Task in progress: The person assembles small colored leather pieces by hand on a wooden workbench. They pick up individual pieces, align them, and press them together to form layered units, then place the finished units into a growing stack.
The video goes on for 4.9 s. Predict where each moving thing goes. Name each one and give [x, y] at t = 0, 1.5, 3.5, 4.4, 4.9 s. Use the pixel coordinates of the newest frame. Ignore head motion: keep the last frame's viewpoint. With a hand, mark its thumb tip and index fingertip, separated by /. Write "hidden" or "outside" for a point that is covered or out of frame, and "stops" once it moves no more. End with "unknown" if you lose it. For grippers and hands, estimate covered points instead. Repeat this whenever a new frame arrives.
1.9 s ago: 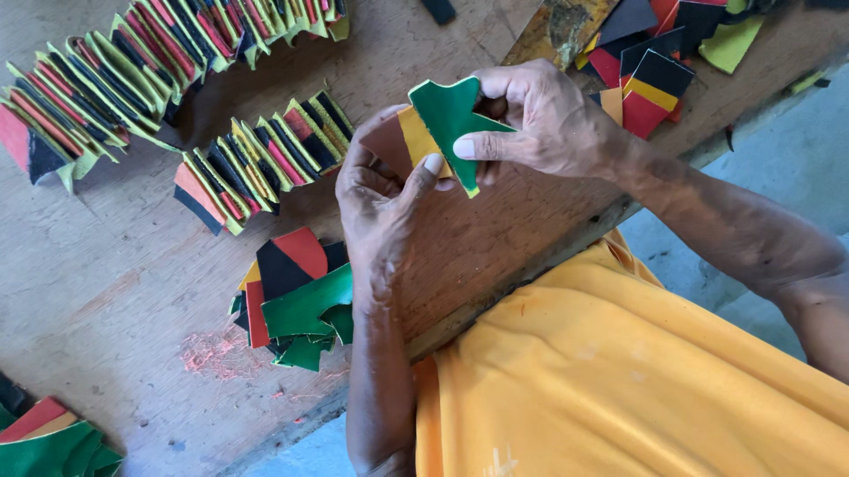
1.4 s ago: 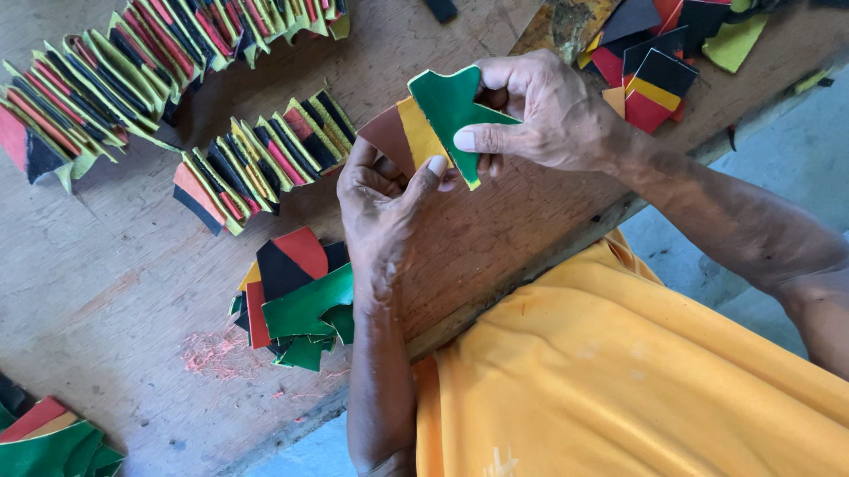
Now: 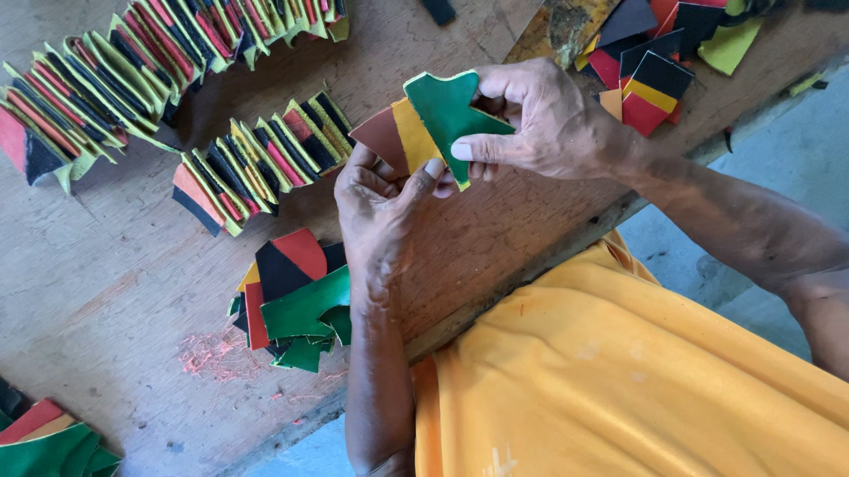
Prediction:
green leather piece with short points: [447, 115] [456, 126] [463, 125] [439, 97] [455, 101]
brown and yellow leather piece: [397, 138] [409, 140] [444, 158] [435, 140] [435, 135]
flat black rubbing tool: [438, 11] [438, 11] [458, 14] [469, 119] [474, 169]
right hand: [461, 152]/[457, 127] [453, 159]/[455, 150] [482, 31]/[487, 23] [433, 123]/[453, 115] [436, 120]/[458, 115]

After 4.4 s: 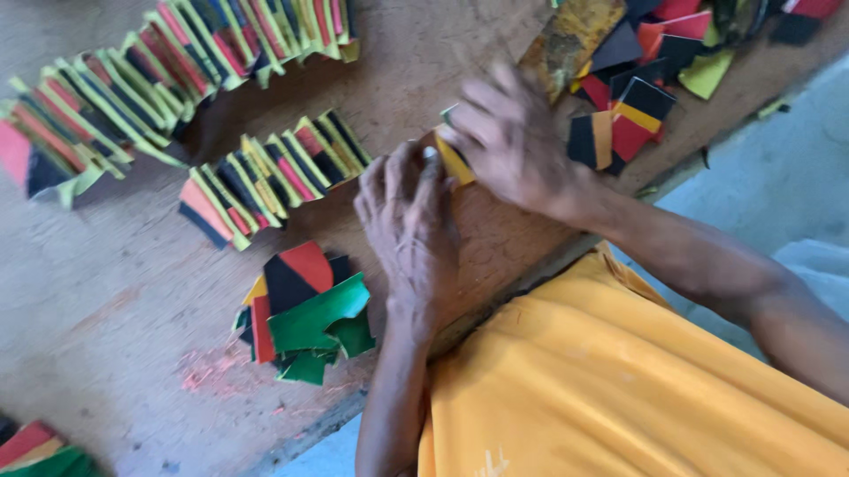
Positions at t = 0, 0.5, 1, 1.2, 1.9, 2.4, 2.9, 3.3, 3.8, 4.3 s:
green leather piece with short points: [451, 115] [466, 119] [458, 107] [465, 118] [491, 157] [483, 133] [479, 132] [464, 108] [482, 107] [491, 139]
brown and yellow leather piece: [447, 156] [447, 151] [446, 145] [443, 152] [456, 151] [452, 156] [449, 153] [456, 153] [455, 134] [454, 162]
flat black rubbing tool: [480, 138] [486, 186] hidden hidden hidden hidden hidden hidden hidden [460, 30]
right hand: [444, 140]/[463, 132] [446, 136]/[467, 132] [457, 143]/[476, 141] [449, 136]/[470, 132] [439, 84]/[459, 84] [483, 189]/[502, 184] [490, 203]/[509, 195] [453, 127]/[483, 124] [442, 170]/[451, 157] [448, 15]/[464, 13]

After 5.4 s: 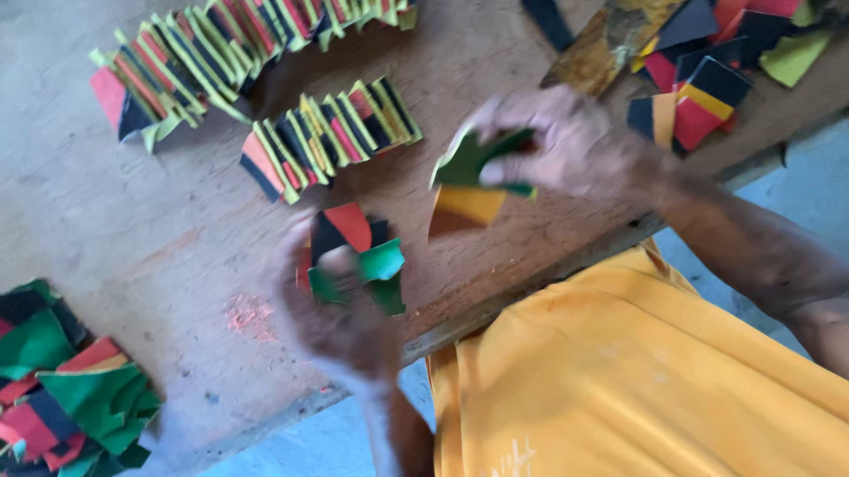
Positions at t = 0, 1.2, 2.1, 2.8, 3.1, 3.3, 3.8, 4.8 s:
green leather piece with short points: [475, 162] [365, 242] stops
brown and yellow leather piece: [464, 211] [365, 276] stops
green leather piece with long spike: hidden hidden [414, 5] [478, 3] outside outside [510, 19] [494, 51]
red and black leather piece: hidden hidden outside [466, 60] [478, 33] [464, 26] [456, 89] [445, 97]
left hand: [346, 247]/[312, 230] [398, 107]/outside [372, 14]/outside [408, 47]/[420, 11] [462, 76]/[457, 8] [466, 43]/[445, 38] [462, 94]/[437, 54] [455, 102]/[435, 75]
right hand: [487, 181]/[463, 140] outside outside [487, 33]/outside outside [546, 4]/outside [517, 120]/outside [496, 140]/[502, 38]

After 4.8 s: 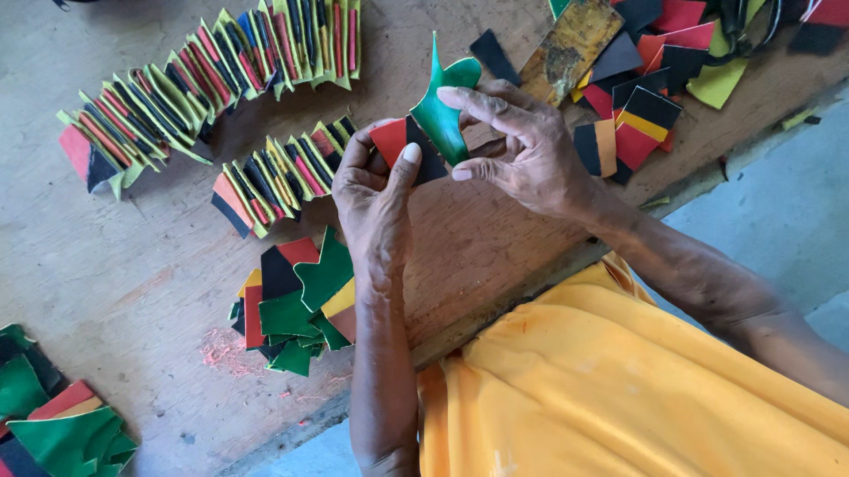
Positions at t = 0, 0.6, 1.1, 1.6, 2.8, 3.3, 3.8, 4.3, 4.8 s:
green leather piece with long spike: [442, 106] [436, 115] [435, 112] [438, 111] [433, 119] [454, 126] [445, 126] [448, 133] [455, 140]
red and black leather piece: [405, 146] [402, 148] [400, 146] [404, 147] [401, 152] [412, 166] [407, 171] [410, 172] [419, 176]
left hand: [414, 149]/[395, 126] [416, 151]/[396, 122] [415, 149]/[395, 125] [419, 149]/[410, 130] [416, 150]/[413, 139] [430, 159]/[423, 145] [405, 160]/[415, 147] [413, 157]/[419, 149] [430, 164]/[435, 164]
right hand: [453, 181]/[445, 96] [454, 180]/[440, 105] [457, 172]/[442, 102] [452, 171]/[443, 97] [453, 181]/[439, 113] [441, 141]/[448, 89] [433, 146]/[436, 106] [429, 147]/[434, 119] [434, 158]/[434, 137]

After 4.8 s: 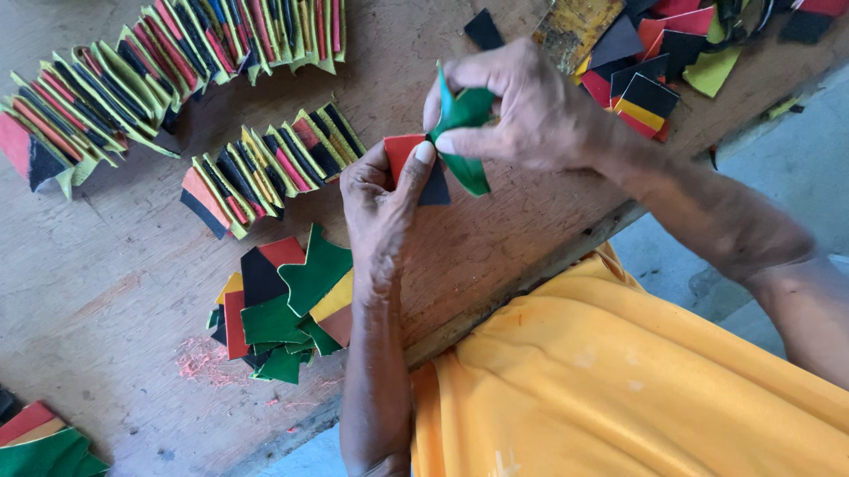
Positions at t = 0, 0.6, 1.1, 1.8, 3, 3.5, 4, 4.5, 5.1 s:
green leather piece with long spike: [460, 125] [452, 109] [456, 117] [462, 113] [449, 107] [446, 111] [433, 93] [438, 100] [435, 102]
red and black leather piece: [415, 164] [411, 159] [418, 164] [422, 164] [415, 158] [410, 154] [400, 140] stops
left hand: [427, 151]/[431, 151] [416, 150]/[406, 122] [428, 150]/[415, 127] [425, 151]/[422, 133] [429, 156]/[412, 119] [424, 151]/[409, 126] [422, 145]/[397, 115] [429, 152]/[403, 124] [425, 151]/[409, 129]
right hand: [437, 144]/[436, 121] [442, 139]/[442, 88] [445, 139]/[444, 110] [440, 137]/[438, 120] [461, 154]/[445, 132] [453, 158]/[449, 133] [452, 157]/[448, 125] [464, 158]/[466, 143] [460, 157]/[466, 138]

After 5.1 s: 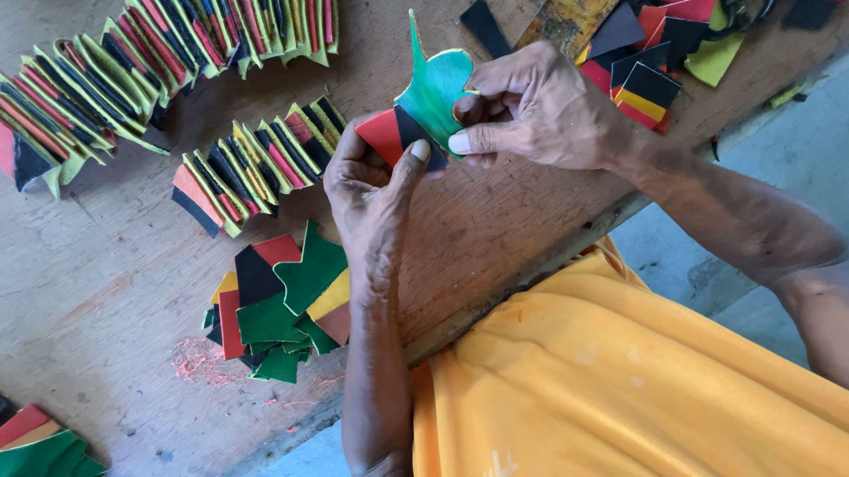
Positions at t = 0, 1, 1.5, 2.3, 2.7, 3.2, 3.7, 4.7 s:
green leather piece with long spike: [434, 93] [424, 85] [424, 87] [430, 69] [433, 69] [431, 77] [435, 80] [436, 65]
red and black leather piece: [397, 136] [389, 128] [387, 126] [393, 116] stops
left hand: [424, 144]/[406, 121] [422, 140]/[399, 111] [420, 138]/[396, 112] [429, 142]/[403, 109] [431, 144]/[407, 111] [429, 144]/[402, 111] [432, 145]/[400, 105] [437, 145]/[424, 120]
right hand: [460, 150]/[465, 131] [457, 151]/[449, 126] [459, 148]/[452, 126] [448, 137]/[454, 111] [456, 133]/[464, 116] [453, 135]/[467, 118] [449, 138]/[453, 119] [455, 139]/[470, 143]

